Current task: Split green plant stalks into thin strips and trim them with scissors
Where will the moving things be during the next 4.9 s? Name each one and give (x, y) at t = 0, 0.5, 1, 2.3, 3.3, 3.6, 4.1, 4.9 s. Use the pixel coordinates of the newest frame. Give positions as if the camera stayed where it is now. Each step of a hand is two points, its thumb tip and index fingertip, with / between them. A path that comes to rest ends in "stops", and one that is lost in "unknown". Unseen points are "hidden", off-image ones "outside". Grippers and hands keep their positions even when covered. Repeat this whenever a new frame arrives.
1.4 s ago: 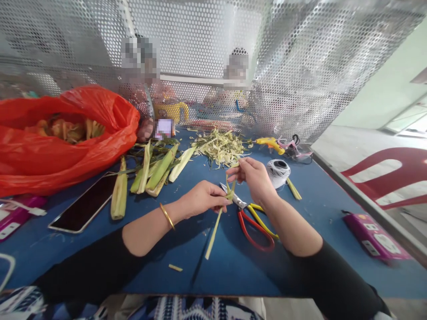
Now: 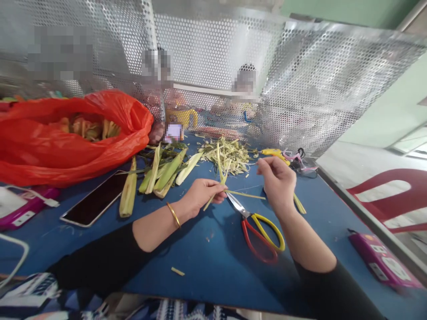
thin split green stalk strips: (223, 188) (222, 181) (215, 178) (229, 200) (225, 191) (224, 188) (229, 169) (227, 168)
left hand: (230, 187)/(228, 191) (230, 185)/(227, 187) (220, 181)/(222, 182) (242, 207)/(234, 215) (232, 187)/(231, 197) (229, 183)/(231, 189) (237, 174)/(238, 172) (236, 175)/(237, 173)
right hand: (256, 161)/(254, 170) (214, 197)/(214, 202) (206, 218)/(206, 219) (223, 184)/(231, 195) (225, 180)/(231, 190) (234, 171)/(236, 181) (226, 178)/(223, 184) (236, 170)/(238, 171)

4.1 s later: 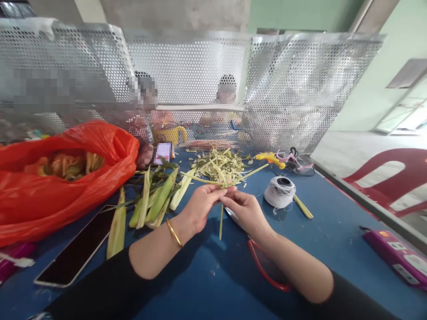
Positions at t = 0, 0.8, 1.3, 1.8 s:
thin split green stalk strips: (223, 186) (221, 186) (223, 197) (223, 192)
left hand: (232, 190)/(233, 188) (231, 191)/(232, 189) (233, 193)/(230, 199) (229, 186)/(231, 193)
right hand: (221, 197)/(220, 203) (230, 187)/(233, 186) (238, 181)/(240, 189) (239, 178)/(241, 185)

